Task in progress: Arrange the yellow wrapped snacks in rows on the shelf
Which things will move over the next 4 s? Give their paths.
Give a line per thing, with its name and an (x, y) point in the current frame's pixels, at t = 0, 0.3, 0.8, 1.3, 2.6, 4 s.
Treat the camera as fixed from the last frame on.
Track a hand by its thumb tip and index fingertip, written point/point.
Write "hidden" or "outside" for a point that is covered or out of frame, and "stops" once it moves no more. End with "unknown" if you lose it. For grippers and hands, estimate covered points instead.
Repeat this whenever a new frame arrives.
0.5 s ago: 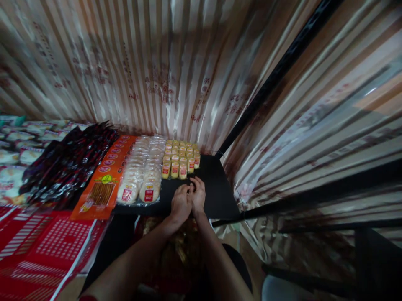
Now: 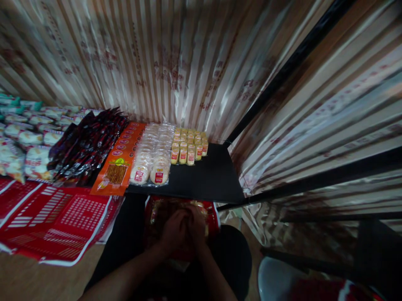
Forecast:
yellow wrapped snack: hidden hidden hidden hidden (206, 205) (211, 152)
left hand: (183, 220)/(190, 215) (166, 221)/(171, 214) (175, 214)/(178, 211) (186, 207)/(187, 204) (191, 216)/(193, 204) (204, 170)/(204, 162)
right hand: (190, 214)/(184, 208) (185, 219)/(181, 211) (185, 219)/(182, 211) (185, 212)/(185, 204) (206, 211)/(209, 210) (209, 158)/(214, 153)

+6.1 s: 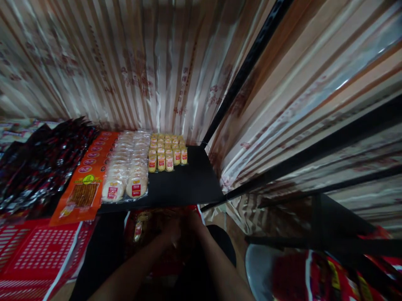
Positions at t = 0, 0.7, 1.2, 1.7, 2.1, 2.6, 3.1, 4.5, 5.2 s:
yellow wrapped snack: hidden hidden (189, 219) (188, 191) (185, 174) (181, 160) stops
left hand: (177, 226)/(185, 223) (184, 218)/(184, 213) (191, 228)/(190, 220) (185, 199)/(186, 194) (178, 185)/(180, 175) (176, 176)/(179, 168) (176, 177)/(180, 170) (164, 229)/(169, 226) (162, 232)/(167, 227)
right hand: (184, 215)/(185, 212) (193, 220)/(187, 217) (198, 214)/(191, 211) (190, 198)/(191, 190) (184, 180)/(187, 171) (180, 168)/(185, 161) (182, 171)/(181, 163) (173, 229)/(169, 228) (186, 225)/(182, 220)

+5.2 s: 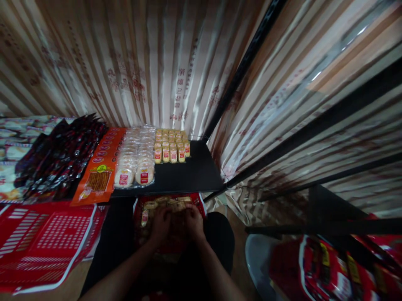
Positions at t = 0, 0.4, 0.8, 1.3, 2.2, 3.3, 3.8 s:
yellow wrapped snack: (178, 210) (185, 204) (186, 202) (188, 195) (201, 155) (192, 138) (191, 138)
left hand: (168, 215)/(173, 211) (175, 213)/(177, 208) (179, 208)/(179, 205) (181, 194)/(180, 193) (198, 152)/(201, 150) (194, 143)/(195, 138) (194, 143)/(195, 140)
right hand: (189, 210)/(186, 206) (198, 208)/(194, 204) (197, 202)/(195, 194) (198, 196)/(195, 193) (202, 159)/(204, 156) (194, 139)/(194, 139) (195, 142)/(195, 137)

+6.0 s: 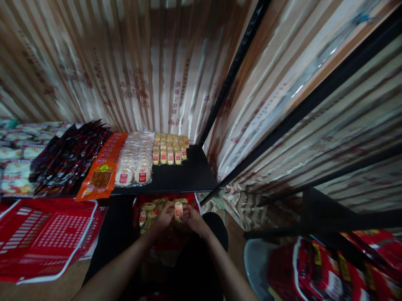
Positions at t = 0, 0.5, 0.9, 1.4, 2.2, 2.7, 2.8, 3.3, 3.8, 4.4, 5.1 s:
yellow wrapped snack: (178, 212) (188, 190) (196, 170) (195, 158) (193, 143) stops
left hand: (173, 210)/(175, 206) (186, 188)/(185, 182) (195, 170)/(194, 165) (195, 150)/(195, 146) (191, 146)/(190, 150) unknown
right hand: (180, 214)/(181, 210) (193, 194)/(193, 187) (198, 178)/(200, 170) unknown

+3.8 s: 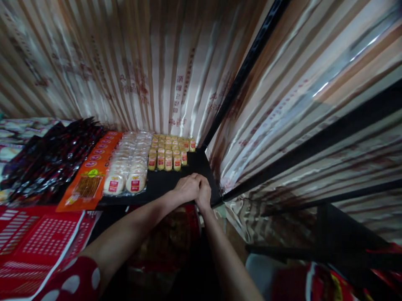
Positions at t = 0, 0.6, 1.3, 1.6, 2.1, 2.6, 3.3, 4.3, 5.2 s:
yellow wrapped snack: hidden hidden hidden hidden hidden (171, 223) (196, 173) (190, 149) (187, 150)
left hand: (198, 185)/(202, 180) (165, 222)/(170, 222) unknown
right hand: (197, 183)/(195, 176) (170, 225)/(165, 222) (167, 220)/(163, 216) (169, 221)/(166, 214) (169, 224)/(165, 213) (172, 229)/(173, 217) (197, 180)/(197, 174) (192, 155)/(191, 152) (196, 164)/(192, 158)

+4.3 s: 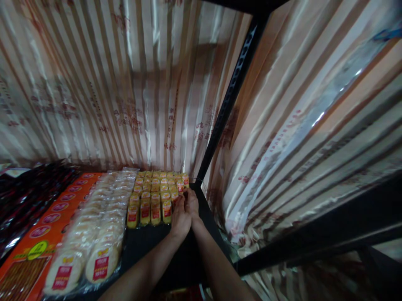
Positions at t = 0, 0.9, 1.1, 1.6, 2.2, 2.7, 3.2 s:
left hand: (187, 207)/(185, 198) (187, 217)/(188, 211) (183, 236)/(187, 227) outside outside outside outside
right hand: (184, 196)/(182, 192) (190, 209)/(184, 201) (189, 226)/(183, 218) outside/(160, 294) outside outside outside

